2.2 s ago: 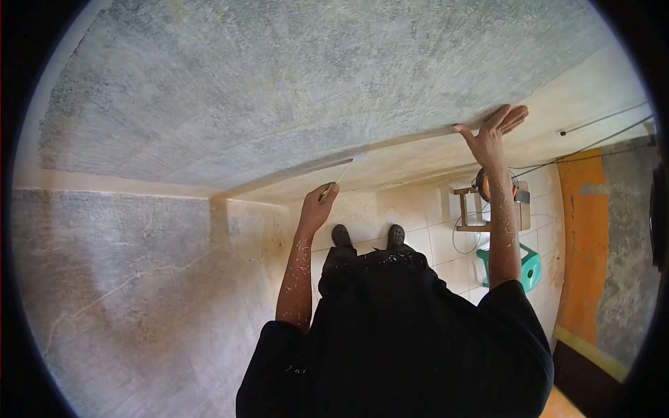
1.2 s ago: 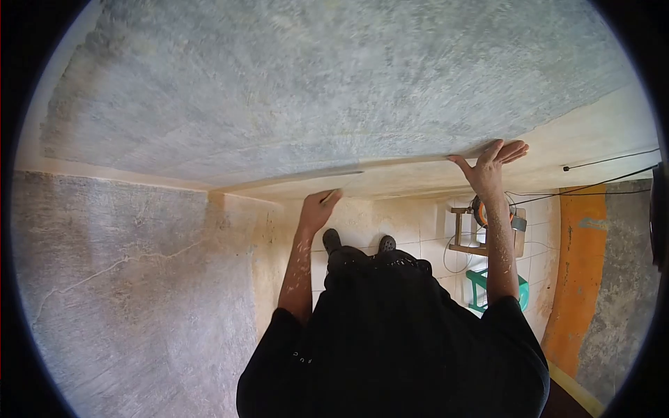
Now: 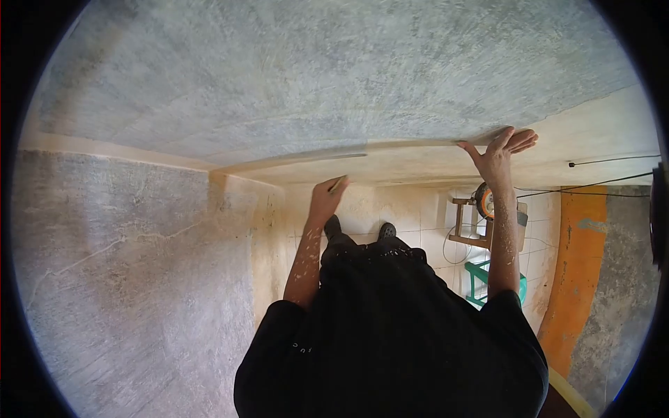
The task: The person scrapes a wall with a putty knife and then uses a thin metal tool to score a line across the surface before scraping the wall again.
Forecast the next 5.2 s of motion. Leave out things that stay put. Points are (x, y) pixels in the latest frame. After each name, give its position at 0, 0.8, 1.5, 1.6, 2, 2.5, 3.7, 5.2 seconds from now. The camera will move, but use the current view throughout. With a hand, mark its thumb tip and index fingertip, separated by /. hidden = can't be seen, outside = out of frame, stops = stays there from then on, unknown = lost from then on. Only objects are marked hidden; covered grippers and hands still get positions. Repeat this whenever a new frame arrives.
right hand: (462, 141)/(515, 131) (459, 143)/(512, 127) (460, 145)/(513, 129) (459, 145)/(513, 128) (459, 142)/(515, 128) (458, 145)/(514, 128) (434, 153)/(493, 145) (432, 154)/(483, 144)

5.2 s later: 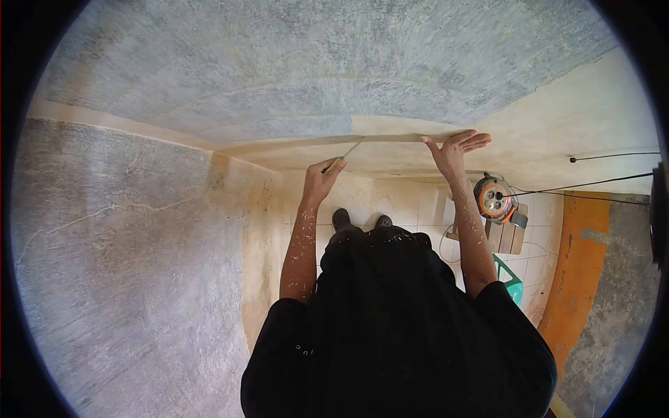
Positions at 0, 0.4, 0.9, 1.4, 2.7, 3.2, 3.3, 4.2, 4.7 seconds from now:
metal putty knife: (342, 158) (345, 158) (346, 162) (333, 158) (357, 154) (356, 157) (347, 157) (360, 159) (346, 156)
left hand: (341, 162)/(336, 159) (344, 164)/(340, 159) (350, 164)/(346, 162) (329, 162)/(330, 171) (351, 160)/(348, 175) (354, 159)/(349, 173) (346, 160)/(344, 175) (353, 162)/(351, 176) (345, 161)/(341, 174)

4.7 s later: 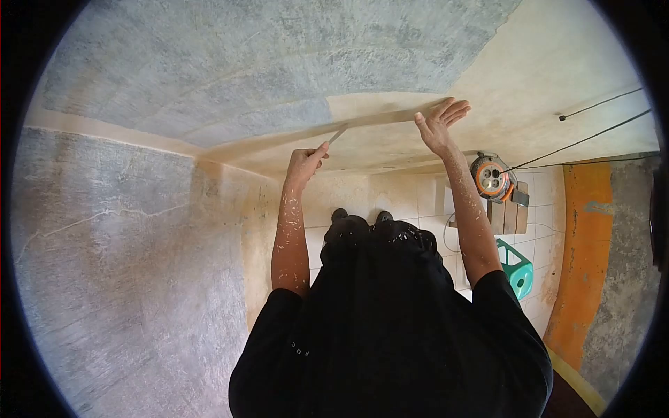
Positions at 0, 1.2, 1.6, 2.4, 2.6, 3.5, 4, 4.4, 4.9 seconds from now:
metal putty knife: (329, 142) (343, 139) (332, 141) (336, 140) (328, 143) (347, 142) (346, 139) (340, 141) (351, 138)
left hand: (328, 146)/(326, 162) (340, 142)/(338, 156) (327, 146)/(328, 161) (333, 146)/(332, 160) (326, 148)/(326, 166) (345, 147)/(336, 164) (343, 142)/(337, 160) (343, 141)/(338, 161) (358, 137)/(348, 155)
right hand: (414, 114)/(454, 96) (412, 116)/(452, 100) (410, 113)/(453, 101) (458, 69)/(496, 94) (462, 69)/(494, 96) (456, 67)/(496, 93) (462, 69)/(497, 96) (454, 67)/(497, 94) (465, 65)/(498, 92)

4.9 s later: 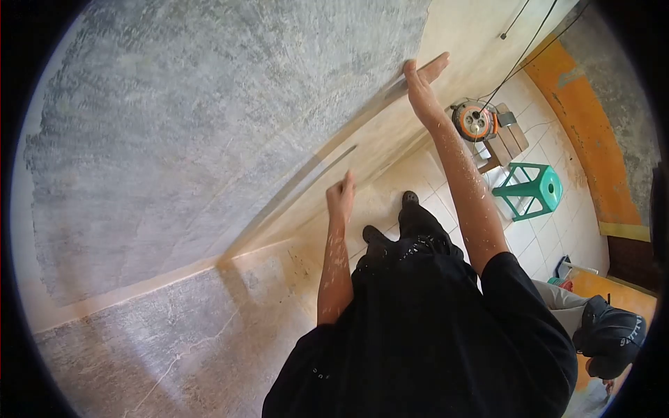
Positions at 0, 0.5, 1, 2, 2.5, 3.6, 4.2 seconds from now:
metal putty knife: (349, 170) (367, 157) (311, 206) (347, 174) (352, 170) (338, 182) (334, 187)
left hand: (355, 166)/(355, 186) (369, 160)/(371, 178) (313, 206)/(323, 217) (346, 177)/(352, 197) (353, 171)/(358, 191) (339, 183)/(349, 196) (332, 188)/(341, 203)
right hand: (410, 53)/(446, 55) (446, 70)/(451, 56) (438, 86)/(438, 67) (444, 83)/(439, 66) unknown

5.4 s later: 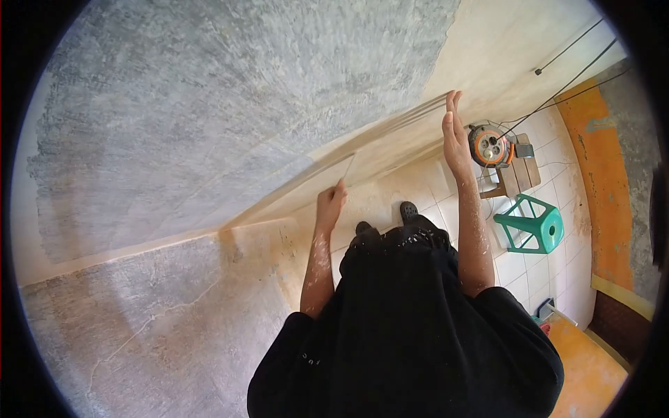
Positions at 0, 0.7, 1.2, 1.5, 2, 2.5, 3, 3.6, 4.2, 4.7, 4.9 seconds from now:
metal putty knife: (344, 179) (347, 179) (345, 182) (345, 179) (356, 174) (360, 175) (374, 161) (347, 175) (343, 178) (394, 148) (397, 161)
left hand: (344, 184)/(347, 198) (342, 182)/(350, 201) (345, 187)/(347, 203) (347, 179)/(348, 197) (355, 178)/(356, 197) (362, 180)/(365, 199) (370, 170)/(370, 186) (346, 178)/(350, 193) (343, 181)/(348, 197) (395, 152)/(392, 165) (399, 168)/(399, 176)

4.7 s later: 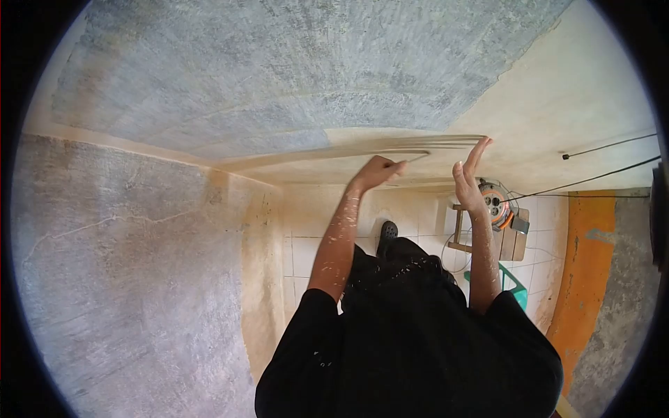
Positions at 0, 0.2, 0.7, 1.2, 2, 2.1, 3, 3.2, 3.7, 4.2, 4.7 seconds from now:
metal putty knife: (406, 163) (402, 176) (348, 179) (348, 173) (347, 170) (347, 171) (342, 167) (344, 166) (351, 170) stops
left hand: (405, 167)/(397, 178) (401, 183)/(398, 191) (348, 186)/(353, 193) (348, 178)/(352, 182) (344, 175)/(345, 177) (345, 178)/(346, 180) (341, 174)/(344, 181) (344, 167)/(348, 173) (352, 176)/(355, 181) (348, 181)/(348, 183) (345, 177)/(339, 176)
right hand: (458, 162)/(486, 140) (458, 168)/(491, 145) (455, 153)/(490, 131) (443, 139)/(487, 125) (441, 134)/(487, 126) (441, 136)/(488, 129) (441, 138)/(487, 128) (440, 135)/(486, 124) unknown

